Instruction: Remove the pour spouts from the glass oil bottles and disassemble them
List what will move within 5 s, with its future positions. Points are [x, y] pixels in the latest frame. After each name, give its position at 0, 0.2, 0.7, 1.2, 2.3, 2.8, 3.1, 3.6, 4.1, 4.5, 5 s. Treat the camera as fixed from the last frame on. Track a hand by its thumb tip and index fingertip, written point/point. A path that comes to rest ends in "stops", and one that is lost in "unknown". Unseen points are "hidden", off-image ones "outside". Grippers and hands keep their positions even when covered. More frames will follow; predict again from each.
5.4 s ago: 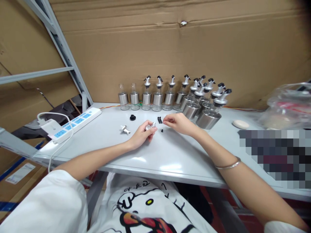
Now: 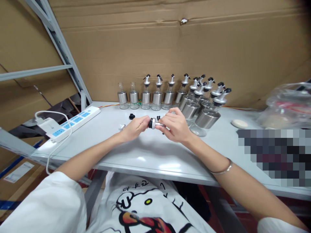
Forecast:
silver pour spout body: [155, 124] [156, 122] [153, 118] [150, 126] [132, 128] [133, 128] hidden hidden hidden [127, 131] [127, 131]
black rubber stopper: [150, 123] [151, 121] [125, 114] hidden [125, 116] stops
glass oil bottle with steel sleeve: [157, 98] [157, 98] [157, 98] [157, 98] [157, 98] [157, 98] [157, 98] [153, 99] [136, 102] [148, 138] [152, 143]
silver pour spout body: [159, 82] [159, 82] [159, 82] [159, 82] [159, 82] [159, 82] [158, 82] [158, 82] [161, 82] [150, 114] [153, 119]
black spout lever: [159, 77] [159, 77] [159, 77] [159, 77] [159, 77] [159, 77] [159, 77] [159, 77] [163, 71] [152, 104] [156, 110]
left hand: [152, 118]/[147, 127] [151, 123]/[150, 122] [123, 114]/[126, 114] unknown
right hand: [156, 126]/[160, 128] [159, 119]/[166, 131] [157, 120]/[153, 120] [152, 127]/[152, 124] [148, 145]/[141, 137] [157, 102]/[157, 89] [151, 90]/[151, 76] [157, 90]/[152, 85] [157, 92]/[159, 79] [150, 123]/[162, 103] [154, 127]/[149, 115]

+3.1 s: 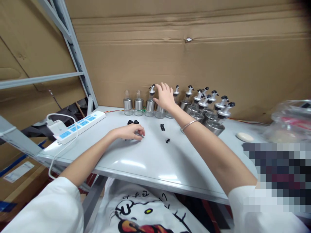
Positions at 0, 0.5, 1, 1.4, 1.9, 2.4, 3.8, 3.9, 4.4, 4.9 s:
glass oil bottle with steel sleeve: [160, 111] [160, 108] [152, 117] [156, 147] [157, 152] [159, 154] [160, 155] [158, 155] [167, 118] [161, 107]
silver pour spout body: [164, 92] [163, 92] [169, 94] [161, 125] [162, 130] [166, 132] hidden hidden hidden hidden
black rubber stopper: hidden hidden hidden hidden hidden [164, 139] [194, 134] [190, 133] hidden hidden
black spout lever: [165, 87] [165, 87] [171, 84] [163, 116] [166, 122] [170, 122] hidden hidden hidden hidden
small black spout cap: hidden hidden hidden [158, 114] [160, 118] [163, 118] hidden hidden hidden hidden
left hand: [142, 139]/[143, 137] [142, 137]/[143, 137] [154, 134]/[150, 109] [159, 162]/[164, 151] [157, 169]/[166, 157] [159, 172]/[164, 159] [158, 176]/[168, 163] [158, 176]/[168, 163] [162, 170]/[170, 144] [163, 167]/[171, 147]
right hand: [156, 99]/[157, 85] [161, 99]/[158, 94] [163, 102]/[166, 90] [156, 132]/[169, 113] [160, 136]/[155, 124] [165, 136]/[159, 130] [174, 142]/[168, 138] [168, 147]/[165, 141] [173, 101]/[176, 103] [164, 97]/[165, 96]

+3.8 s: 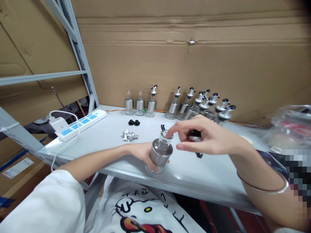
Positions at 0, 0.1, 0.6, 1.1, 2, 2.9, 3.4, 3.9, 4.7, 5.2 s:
glass oil bottle with steel sleeve: [160, 154] [160, 154] [170, 118] [162, 108] stops
silver pour spout body: hidden hidden hidden hidden [159, 136] [155, 149] [157, 155] [157, 156] [159, 149] [157, 144]
black spout lever: hidden hidden hidden hidden hidden [160, 143] [161, 149] [164, 145] [173, 132] [168, 128]
small black spout cap: hidden hidden hidden hidden [152, 132] [157, 140] [158, 145] [160, 147] [165, 146] [162, 139]
left hand: [158, 175]/[168, 163] [158, 175]/[168, 163] [162, 170]/[171, 144] [163, 166]/[171, 147] [166, 153]/[166, 150] [161, 162]/[150, 156] [162, 168]/[154, 161] [159, 168]/[154, 162] [162, 160]/[164, 149] [161, 155]/[163, 142]
right hand: [175, 142]/[170, 138] [170, 146]/[167, 141] [176, 102]/[178, 104] [165, 98]/[166, 97] [158, 139]/[153, 134] [158, 151]/[159, 142] [159, 153]/[161, 148] [167, 143]/[163, 149] [176, 132]/[171, 133] [173, 133]/[168, 131]

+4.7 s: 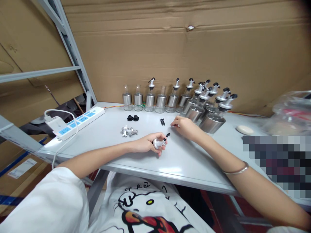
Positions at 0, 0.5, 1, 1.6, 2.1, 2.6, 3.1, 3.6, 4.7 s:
silver pour spout body: [158, 143] [157, 138] [156, 136] [161, 131] [159, 132] [156, 133] [159, 131] [162, 134] [163, 130]
black rubber stopper: hidden hidden [152, 136] [157, 130] [155, 131] [153, 133] [155, 131] [157, 132] [160, 130]
black spout lever: [173, 126] [168, 121] [165, 122] stops
small black spout cap: [165, 140] [162, 133] [162, 132] hidden hidden hidden hidden [170, 136] hidden
left hand: [162, 154]/[164, 143] [161, 149]/[163, 136] [154, 148]/[161, 132] [157, 136]/[159, 131] [154, 135]/[156, 132] [153, 131]/[149, 135] [155, 132]/[154, 130] [157, 137]/[156, 130] [160, 126]/[156, 133]
right hand: [175, 125]/[170, 127] [172, 126]/[167, 125] [168, 125]/[165, 123] [162, 132]/[162, 133] [160, 132]/[165, 142] [156, 136]/[162, 143] [160, 134]/[163, 136] [162, 131]/[169, 141] [164, 133]/[165, 132]

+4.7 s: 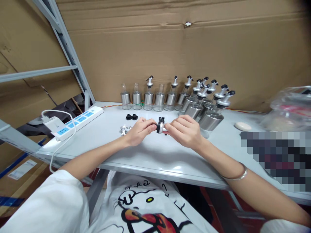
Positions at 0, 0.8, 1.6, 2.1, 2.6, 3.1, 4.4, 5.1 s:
silver pour spout body: [162, 128] [163, 127] [166, 119] [165, 118] [163, 120] [159, 125] [134, 126] [133, 126]
black rubber stopper: [158, 128] [158, 127] [138, 108] [122, 117] [129, 114] [131, 114] stops
left hand: [158, 125]/[154, 131] [158, 126]/[158, 132] [138, 102]/[134, 113] [122, 116]/[118, 116] [128, 111]/[130, 111] [135, 116]/[135, 109] [137, 136]/[136, 125] [135, 129]/[135, 126]
right hand: [163, 131]/[164, 130] [163, 131]/[164, 130] [170, 119]/[170, 129] [169, 121]/[164, 123] [167, 123]/[162, 123] [163, 125]/[160, 124] [160, 130]/[154, 125] [160, 130]/[154, 125]

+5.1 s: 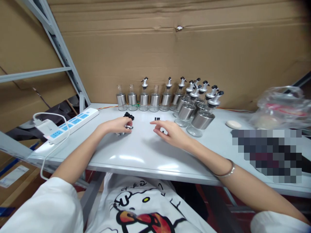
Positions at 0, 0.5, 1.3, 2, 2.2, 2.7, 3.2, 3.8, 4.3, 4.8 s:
silver pour spout body: [129, 127] [136, 121] [150, 133] [151, 134] [151, 133] [147, 138] [153, 133] [142, 121] stops
small black spout cap: hidden [141, 120] [154, 132] [156, 134] hidden hidden hidden [167, 113] [163, 126] [165, 133]
left hand: [131, 130]/[131, 127] [139, 122]/[138, 122] [153, 132]/[149, 134] [154, 136]/[154, 134] [153, 134]/[152, 134] [156, 132]/[150, 136] [155, 133]/[154, 134] [145, 122]/[142, 123] stops
right hand: [155, 130]/[150, 125] [155, 128]/[151, 124] [154, 133]/[155, 136] [156, 132]/[158, 138] [154, 132]/[155, 137] [155, 133]/[158, 138] [157, 130]/[161, 137] [165, 116]/[168, 114] [163, 128]/[162, 128] [168, 134]/[166, 133]

